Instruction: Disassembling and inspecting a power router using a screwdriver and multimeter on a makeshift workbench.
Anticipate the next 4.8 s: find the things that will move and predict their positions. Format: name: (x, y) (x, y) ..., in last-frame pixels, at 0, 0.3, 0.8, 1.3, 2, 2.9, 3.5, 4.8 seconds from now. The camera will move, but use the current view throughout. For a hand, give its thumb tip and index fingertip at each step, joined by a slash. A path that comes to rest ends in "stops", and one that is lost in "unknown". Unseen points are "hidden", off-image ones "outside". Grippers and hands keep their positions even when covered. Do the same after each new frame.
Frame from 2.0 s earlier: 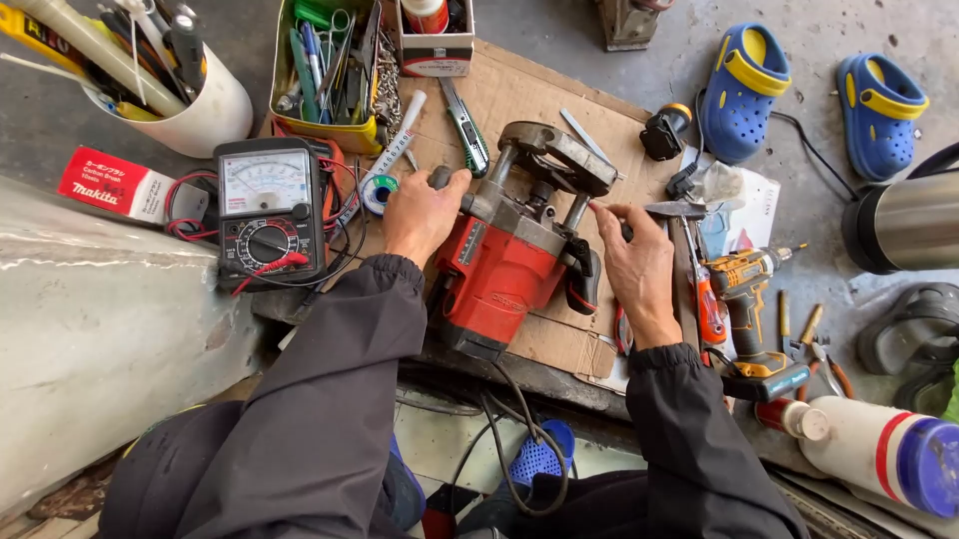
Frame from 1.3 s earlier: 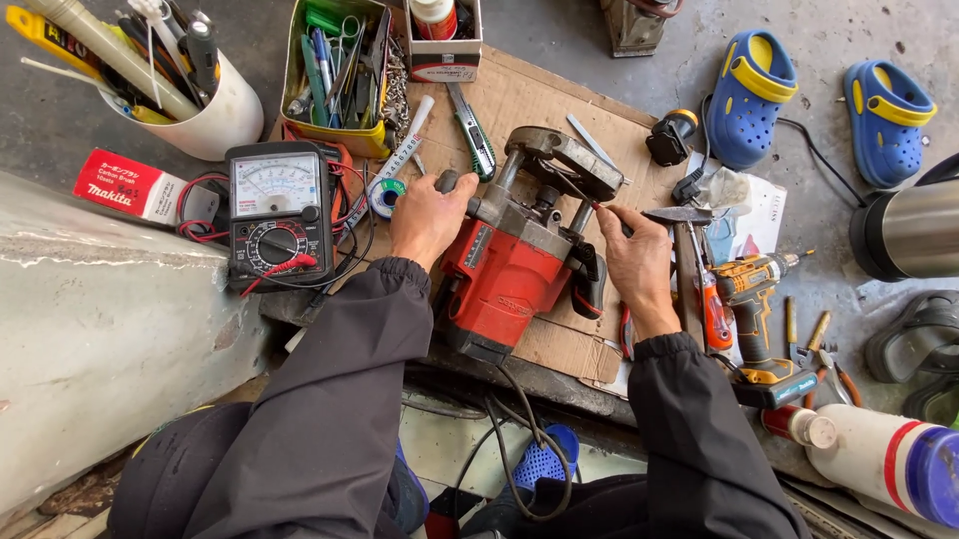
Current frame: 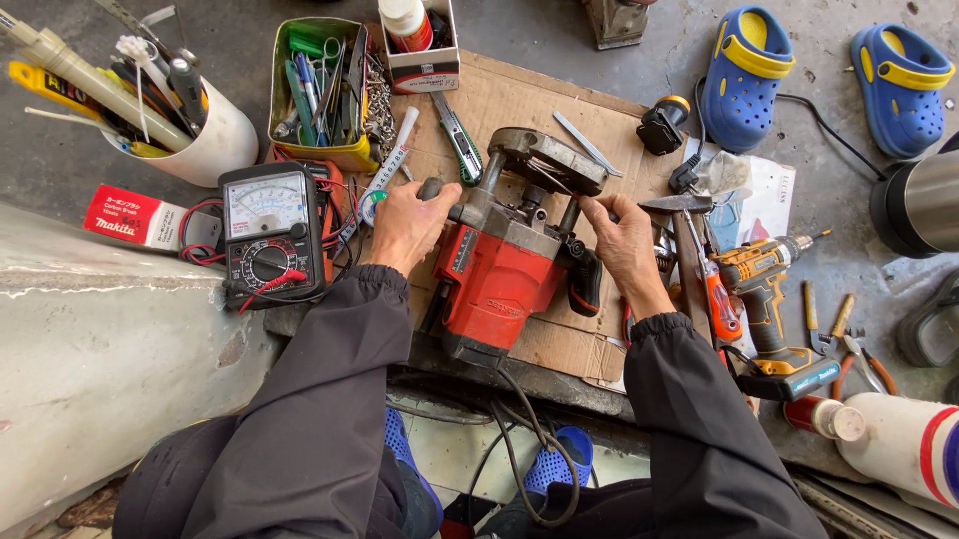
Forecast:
thin screwdriver with black and red handle: (584, 201) (583, 200) (571, 189) (566, 197) (646, 235) (670, 252) (650, 237) (631, 226)
right hand: (583, 199)/(586, 210) (580, 199)/(583, 207) (570, 189)/(565, 203) (568, 198)/(564, 208) (650, 250)/(648, 246) (683, 256)/(680, 244) (652, 257)/(670, 235) (625, 239)/(591, 246)

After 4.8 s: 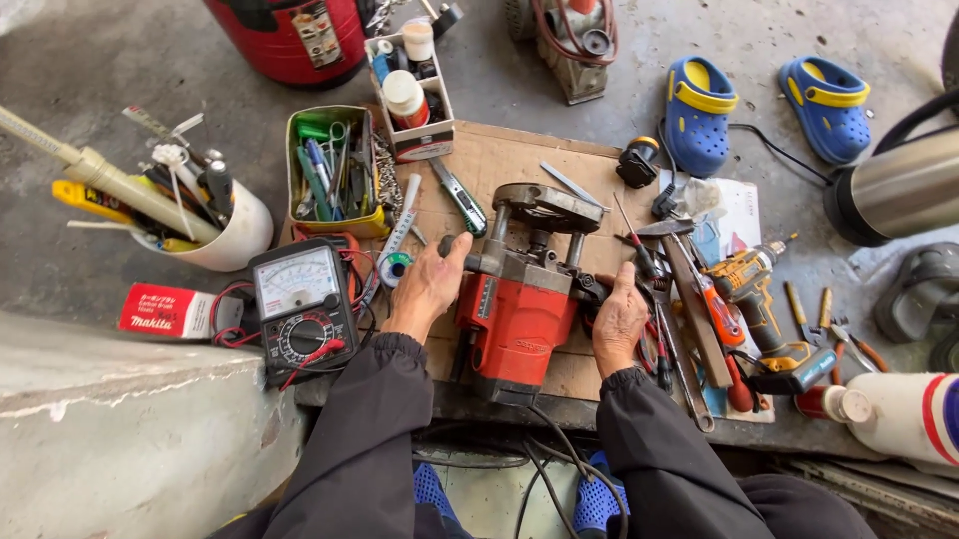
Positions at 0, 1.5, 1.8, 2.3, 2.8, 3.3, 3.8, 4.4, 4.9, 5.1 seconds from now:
left hand: (461, 235)/(446, 259) (467, 261)/(445, 284) (464, 263)/(450, 284) (456, 262)/(447, 282) (461, 261)/(446, 282) (467, 259)/(441, 268) (464, 254)/(434, 264) (486, 331)/(454, 315) (477, 336)/(450, 314) (477, 338)/(448, 314)
right hand: (627, 262)/(596, 273) (613, 279)/(589, 288) (604, 283)/(589, 288) stops

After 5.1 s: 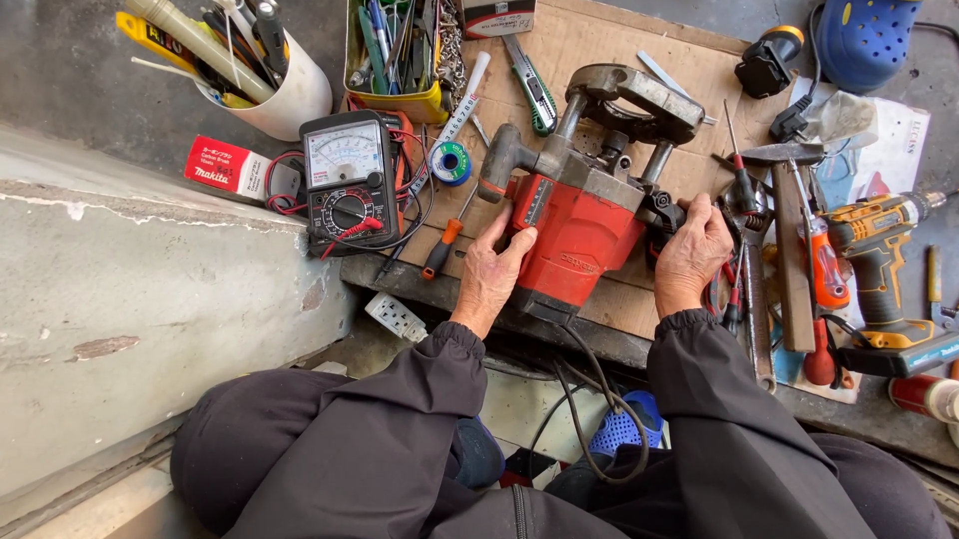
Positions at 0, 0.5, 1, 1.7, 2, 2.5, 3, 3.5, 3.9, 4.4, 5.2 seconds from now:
left hand: (539, 230)/(513, 205) (538, 229)/(513, 202) (544, 141)/(510, 145) (537, 127)/(503, 146) (559, 128)/(514, 155) (546, 130)/(508, 159) (548, 126)/(496, 154) (549, 121)/(491, 149) (546, 123)/(490, 150) (539, 125)/(482, 147) (536, 127)/(483, 144)
right hand: (701, 198)/(680, 204) (697, 196)/(677, 204) (704, 195)/(683, 203) (692, 188)/(679, 192) (689, 189)/(680, 189) stops

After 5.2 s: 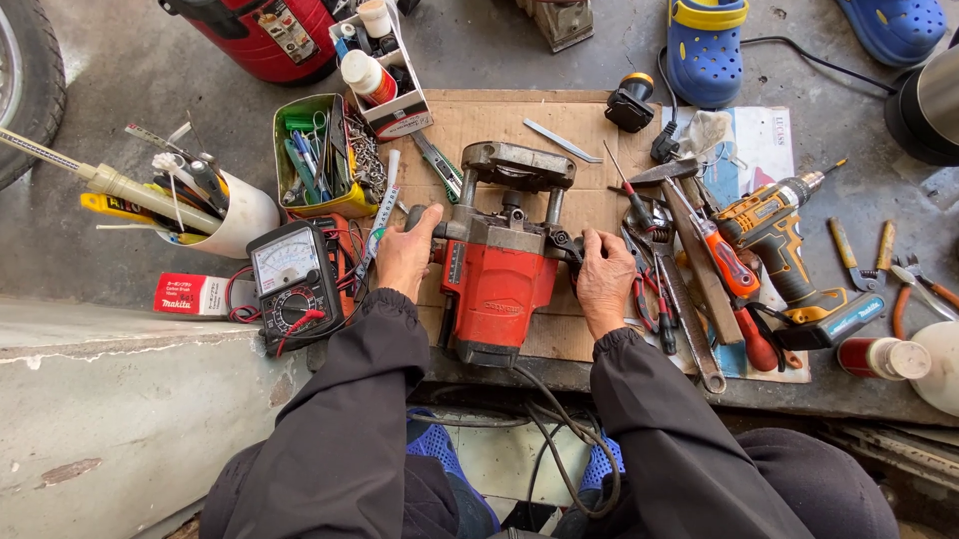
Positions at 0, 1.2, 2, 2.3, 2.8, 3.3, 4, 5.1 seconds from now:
left hand: (443, 211)/(411, 233) (442, 208)/(427, 235) (451, 208)/(432, 232) (448, 208)/(431, 234) (449, 205)/(436, 237) (440, 210)/(431, 238) (432, 209)/(425, 241) (401, 213)/(419, 229)

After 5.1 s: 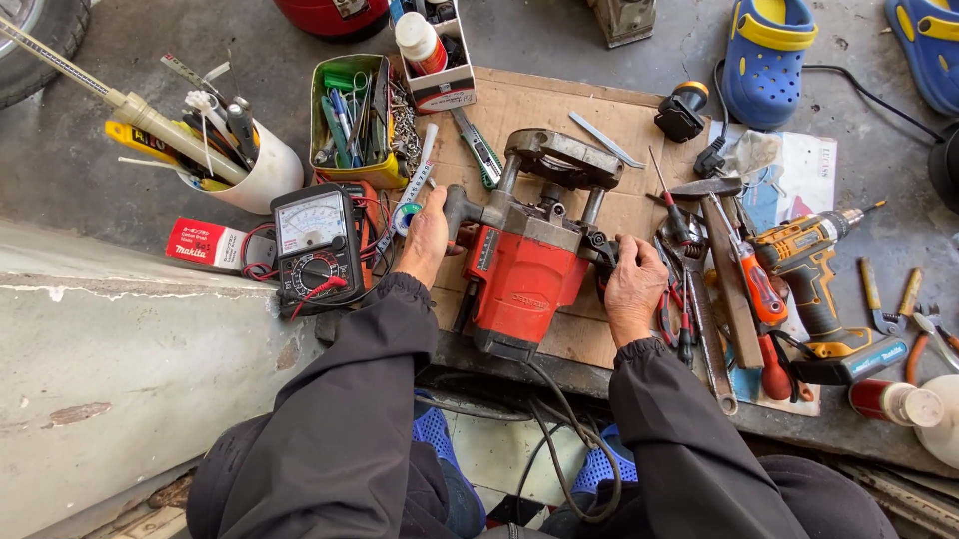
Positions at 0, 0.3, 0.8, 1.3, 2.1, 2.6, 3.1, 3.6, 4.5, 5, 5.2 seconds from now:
left hand: (444, 183)/(454, 203) (453, 176)/(449, 198) (461, 181)/(452, 203) (467, 194)/(457, 219) (465, 197)/(460, 210) (475, 195)/(454, 208) (477, 197)/(459, 214) (482, 196)/(461, 217) (480, 182)/(465, 219) stops

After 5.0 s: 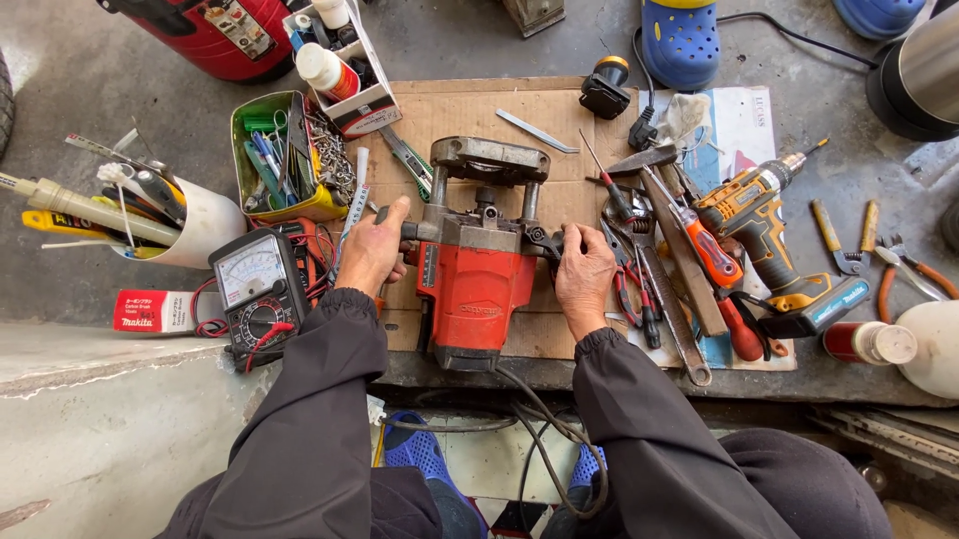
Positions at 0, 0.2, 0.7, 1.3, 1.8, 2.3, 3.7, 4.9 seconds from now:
long screwdriver with black handle: (646, 301) (646, 301) (646, 301) (646, 301) (650, 282) (517, 247) (505, 193) (506, 199)
right hand: (568, 227)/(563, 226) (569, 228)/(564, 226) (568, 228)/(562, 226) (656, 305)/(665, 300) (650, 306)/(664, 307) (540, 249)/(546, 232) (525, 195)/(526, 190) (522, 205)/(519, 193)

